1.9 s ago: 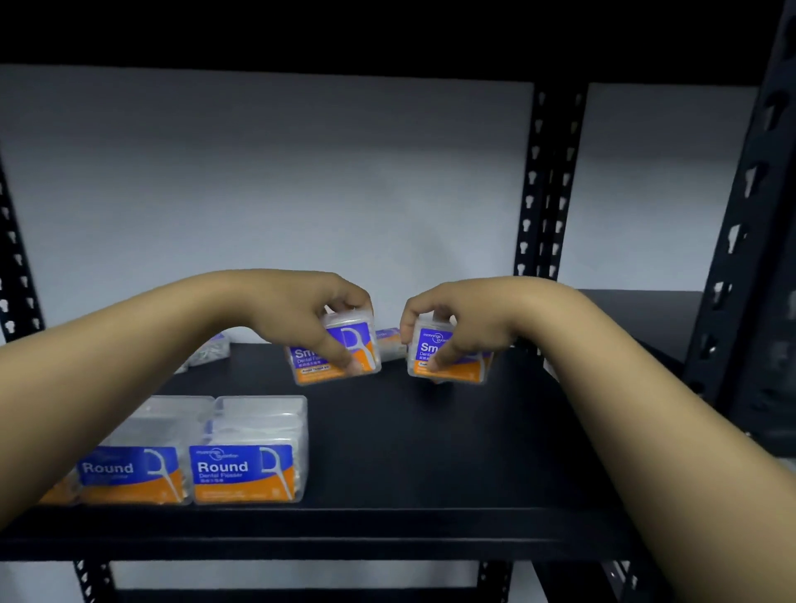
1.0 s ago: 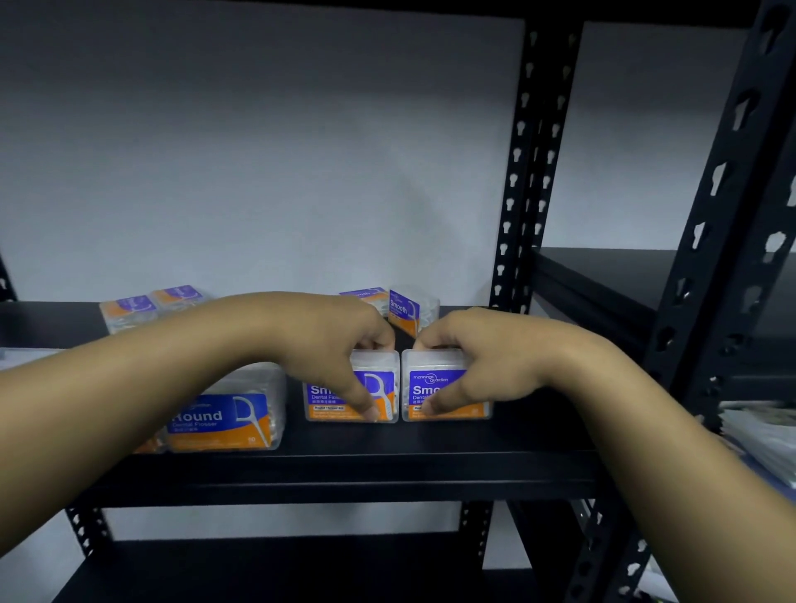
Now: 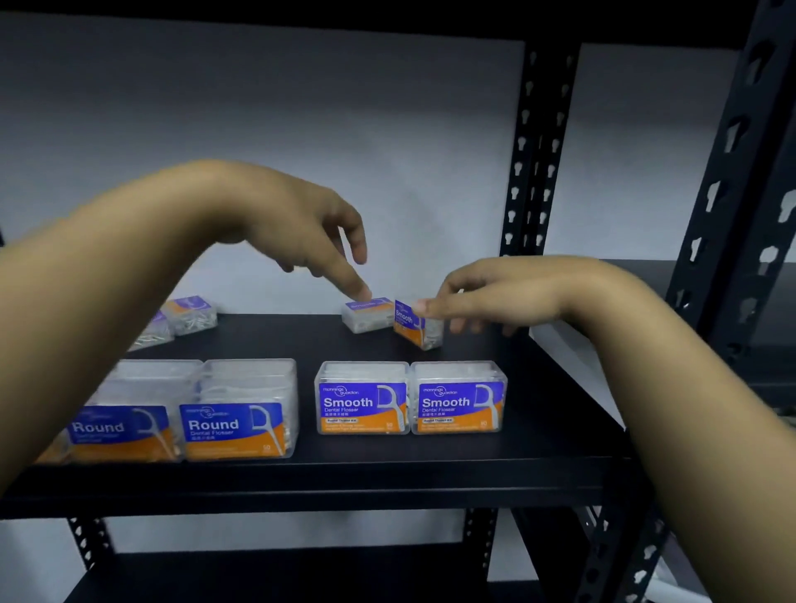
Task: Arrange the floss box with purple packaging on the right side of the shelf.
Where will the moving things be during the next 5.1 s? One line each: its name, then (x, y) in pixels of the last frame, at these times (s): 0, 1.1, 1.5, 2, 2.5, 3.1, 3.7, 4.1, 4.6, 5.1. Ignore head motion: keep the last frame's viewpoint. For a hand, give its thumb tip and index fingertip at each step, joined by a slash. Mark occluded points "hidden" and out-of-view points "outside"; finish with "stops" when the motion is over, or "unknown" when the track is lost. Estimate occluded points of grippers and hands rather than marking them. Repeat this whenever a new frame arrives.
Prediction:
purple Smooth floss box: (368, 315) (369, 313) (368, 310) (371, 317) (377, 294) (390, 306) (382, 350) (395, 353) stops
purple Smooth floss box: (418, 323) (419, 326) (421, 323) (424, 325) (449, 302) (506, 314) (548, 386) (547, 398) stops
left hand: (370, 299)/(366, 269) (375, 320)/(355, 307) (373, 331)/(368, 288) (373, 330)/(382, 293) (380, 306)/(391, 273) (394, 322)/(432, 281) (390, 364)/(414, 342) (421, 353)/(427, 328) (419, 392)/(421, 373) (419, 400)/(419, 376)
right hand: (410, 310)/(435, 322) (402, 323)/(404, 276) (413, 321)/(401, 281) (407, 326)/(407, 294) (436, 306)/(421, 279) (489, 322)/(483, 285) (534, 397)/(509, 358) (518, 414)/(505, 376) (516, 420)/(509, 384) (515, 420)/(504, 380)

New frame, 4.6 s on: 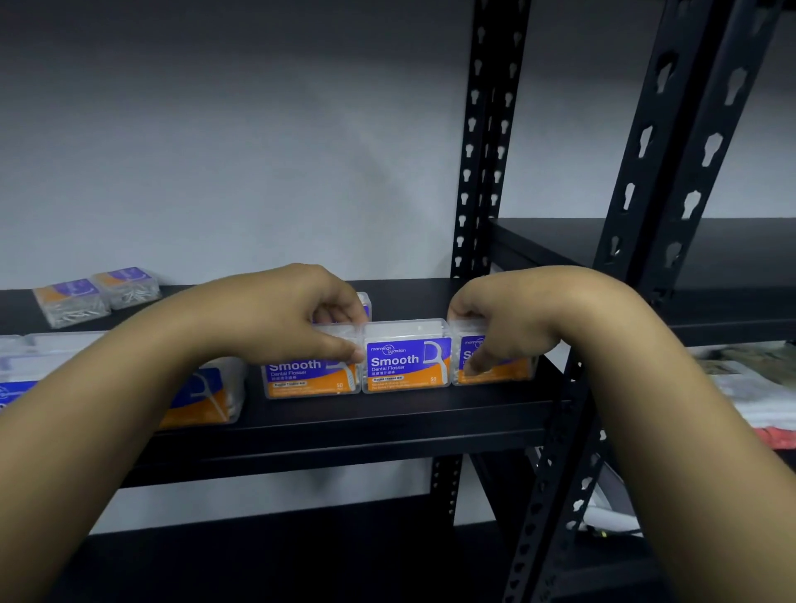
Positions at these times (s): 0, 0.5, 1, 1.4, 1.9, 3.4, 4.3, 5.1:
purple Smooth floss box: (72, 302) (72, 302) (72, 302) hidden hidden outside outside outside
purple Smooth floss box: (127, 287) (127, 287) (127, 287) hidden hidden (96, 281) (85, 281) (101, 282)
left hand: (366, 350)/(369, 332) (365, 357)/(367, 335) (370, 361)/(372, 321) (342, 308)/(346, 282) (308, 296)/(313, 277) (11, 312)/(71, 280) (9, 315)/(37, 287) (27, 319)/(33, 283)
right hand: (463, 372)/(458, 339) (462, 373)/(454, 335) (463, 372)/(443, 327) (381, 307)/(382, 270) (341, 279)/(344, 251) (95, 276)/(139, 270) (110, 291)/(132, 258) (106, 300)/(103, 280)

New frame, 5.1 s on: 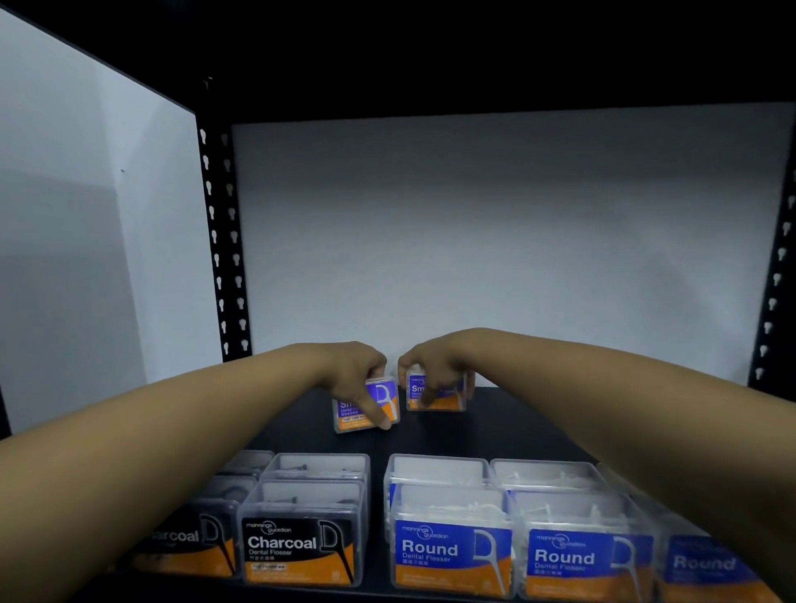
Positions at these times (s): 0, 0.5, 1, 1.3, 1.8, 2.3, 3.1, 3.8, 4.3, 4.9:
purple Smooth floss box: (366, 404) (366, 395) (464, 351) (568, 342) (757, 341) outside outside outside outside outside
purple Smooth floss box: (437, 389) (458, 374) (563, 343) (656, 341) outside outside outside outside outside outside
left hand: (388, 425)/(377, 387) (386, 415)/(387, 384) (468, 367)/(464, 347) (551, 359)/(546, 338) (714, 361)/(689, 323) outside outside outside (785, 470)/(754, 447) outside/(784, 423)
right hand: (424, 404)/(407, 382) (440, 395)/(424, 375) (545, 362)/(521, 340) (634, 361)/(602, 337) (785, 374)/(736, 342) outside outside outside outside outside

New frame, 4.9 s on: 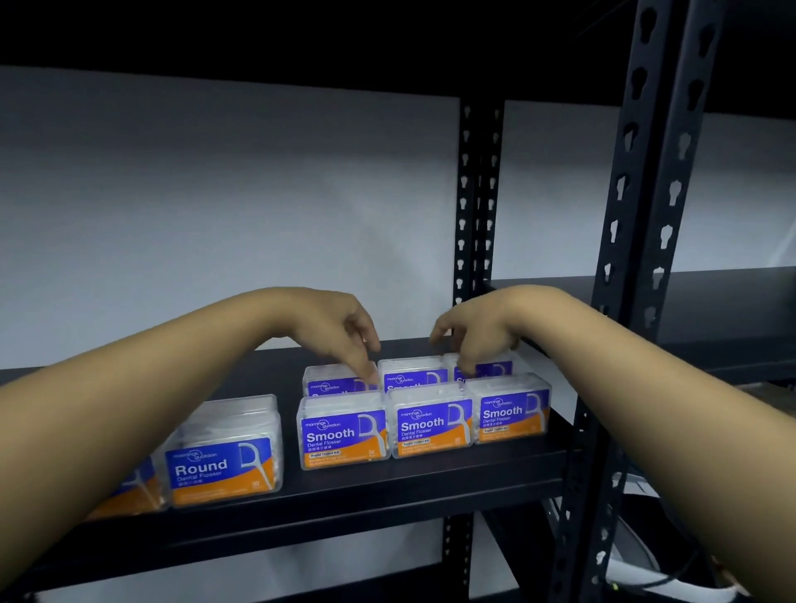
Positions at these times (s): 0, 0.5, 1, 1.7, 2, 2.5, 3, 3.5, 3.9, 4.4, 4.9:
purple Smooth floss box: (430, 420) (430, 420) (430, 420) (430, 420) (430, 420) (430, 421) (430, 422) (433, 427) (434, 431) stops
purple Smooth floss box: (509, 409) (509, 409) (503, 417) (501, 416) (503, 414) (495, 428) (491, 437) (492, 443) (493, 445) (495, 448) (498, 450)
purple Smooth floss box: (414, 374) (414, 374) (414, 374) (414, 374) (414, 374) (423, 381) (425, 383) (430, 387) stops
purple Smooth floss box: (484, 368) hidden hidden (457, 372) (459, 372) hidden hidden hidden hidden hidden hidden
left hand: (377, 372)/(378, 354) (403, 358)/(381, 362) (399, 356)/(385, 388) (375, 344)/(357, 363) (361, 345)/(347, 379) (404, 362)/(383, 391) (395, 367)/(380, 382) (401, 366)/(386, 388) (403, 370)/(385, 388) (402, 369)/(385, 391) (403, 371)/(389, 394)
right hand: (463, 374)/(432, 343) (433, 359)/(431, 349) (437, 349)/(436, 365) (448, 336)/(453, 369) (457, 329)/(458, 365) (432, 364)/(437, 372) (441, 366)/(447, 376) (446, 366)/(456, 381) stops

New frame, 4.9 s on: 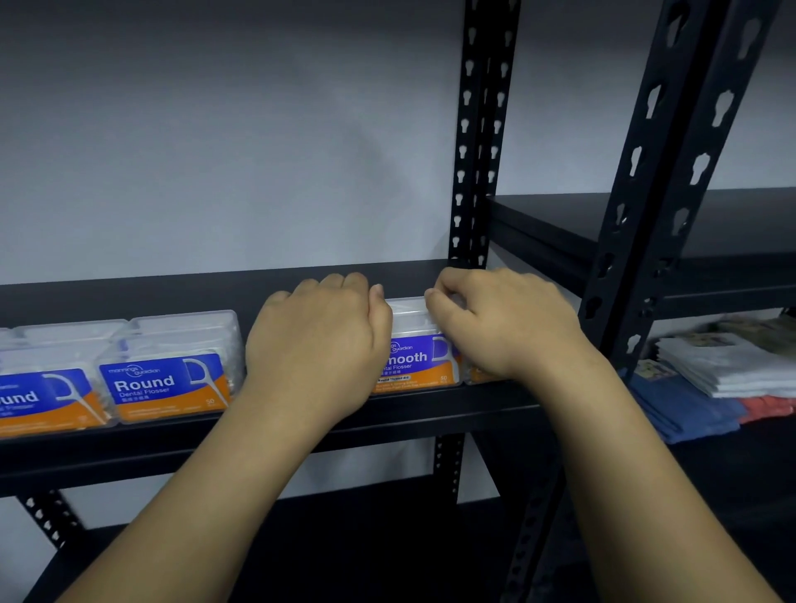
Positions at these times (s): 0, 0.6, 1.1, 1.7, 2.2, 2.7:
left hand: (376, 285)/(361, 311) (391, 289)/(365, 303) (362, 280)/(336, 324) (378, 284)/(350, 313) (383, 289)/(355, 312) (385, 291)/(359, 308)

